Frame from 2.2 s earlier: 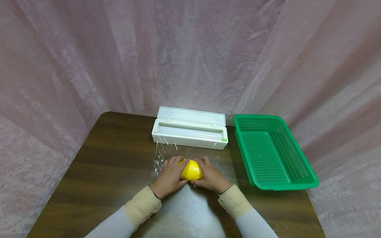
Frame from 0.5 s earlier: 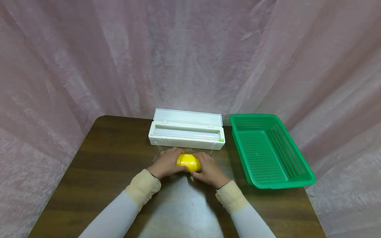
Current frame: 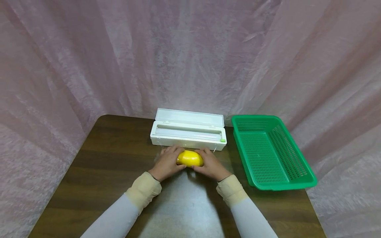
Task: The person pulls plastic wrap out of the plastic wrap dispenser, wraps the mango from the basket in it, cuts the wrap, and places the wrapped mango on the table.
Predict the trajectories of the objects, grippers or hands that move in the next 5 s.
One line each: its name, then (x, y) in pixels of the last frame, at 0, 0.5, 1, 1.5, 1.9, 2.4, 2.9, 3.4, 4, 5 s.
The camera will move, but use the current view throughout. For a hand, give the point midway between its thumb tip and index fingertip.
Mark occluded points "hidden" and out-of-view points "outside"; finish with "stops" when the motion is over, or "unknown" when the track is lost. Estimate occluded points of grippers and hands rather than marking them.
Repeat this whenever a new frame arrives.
yellow mango: (190, 158) (190, 155) (190, 153) (191, 152) (192, 149) (193, 147) (193, 145) (191, 144) (191, 142) (191, 138)
clear plastic wrap sheet: (188, 149) (188, 148) (188, 147) (189, 147) (190, 146) (191, 145) (192, 144) (191, 143) (190, 142) (191, 137)
left hand: (184, 158) (183, 155) (182, 154) (182, 152) (182, 149) (184, 145) (184, 144) (184, 143) (183, 142) (181, 136)
right hand: (192, 158) (193, 155) (193, 152) (193, 148) (195, 145) (198, 142) (205, 138) (192, 143) (193, 142) (194, 137)

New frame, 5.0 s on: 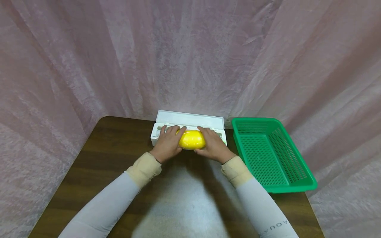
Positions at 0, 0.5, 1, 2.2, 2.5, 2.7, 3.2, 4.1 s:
yellow mango: (192, 139) (193, 134) (194, 130) (194, 124) (194, 122) (195, 121) (197, 119) (198, 114)
clear plastic wrap sheet: (192, 139) (192, 134) (193, 131) (192, 128) (193, 127) (194, 127) stops
left hand: (181, 138) (182, 134) (183, 131) (184, 124) (184, 123) (184, 122) (185, 119) (186, 114)
right hand: (195, 139) (196, 135) (197, 131) (198, 125) (198, 124) (199, 123) (201, 120) (202, 115)

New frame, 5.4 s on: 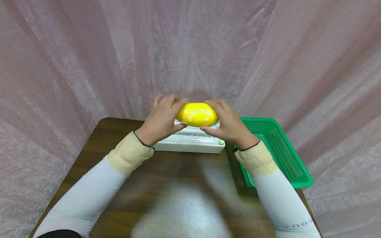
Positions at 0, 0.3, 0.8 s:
yellow mango: (197, 114) (196, 125) (193, 149)
clear plastic wrap sheet: (194, 124) (193, 130) (191, 145)
left hand: (185, 115) (184, 126) (178, 148)
right hand: (202, 116) (202, 127) (199, 150)

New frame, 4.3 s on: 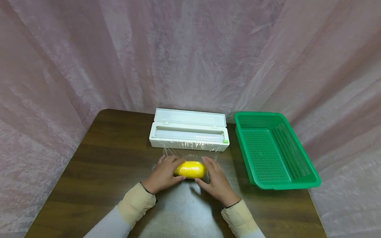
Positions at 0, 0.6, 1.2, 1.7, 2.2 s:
yellow mango: (190, 169) (189, 162) (189, 157) (190, 152) (191, 154)
left hand: (184, 168) (184, 159) stops
right hand: (197, 168) (191, 168) (192, 160) (191, 156) (191, 154)

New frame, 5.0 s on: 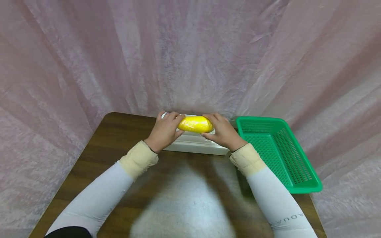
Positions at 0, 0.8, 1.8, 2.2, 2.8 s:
yellow mango: (195, 124) (196, 117) (197, 112) (197, 110) (196, 130)
left hand: (183, 125) (182, 118) (182, 113) (183, 111) (180, 130)
right hand: (201, 125) (201, 119) (203, 114) (204, 113) (204, 132)

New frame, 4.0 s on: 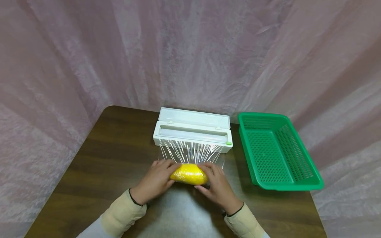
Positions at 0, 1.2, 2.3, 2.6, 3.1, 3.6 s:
yellow mango: (189, 174) (190, 159) (193, 153) (193, 153) (186, 151) (186, 151)
clear plastic wrap sheet: (191, 158) (190, 153) (191, 151) (191, 152) (185, 151) (185, 151)
left hand: (177, 172) (177, 154) (183, 150) (188, 148) (212, 143) (226, 142)
right hand: (195, 175) (198, 159) (204, 150) (222, 148) (228, 144) (227, 141)

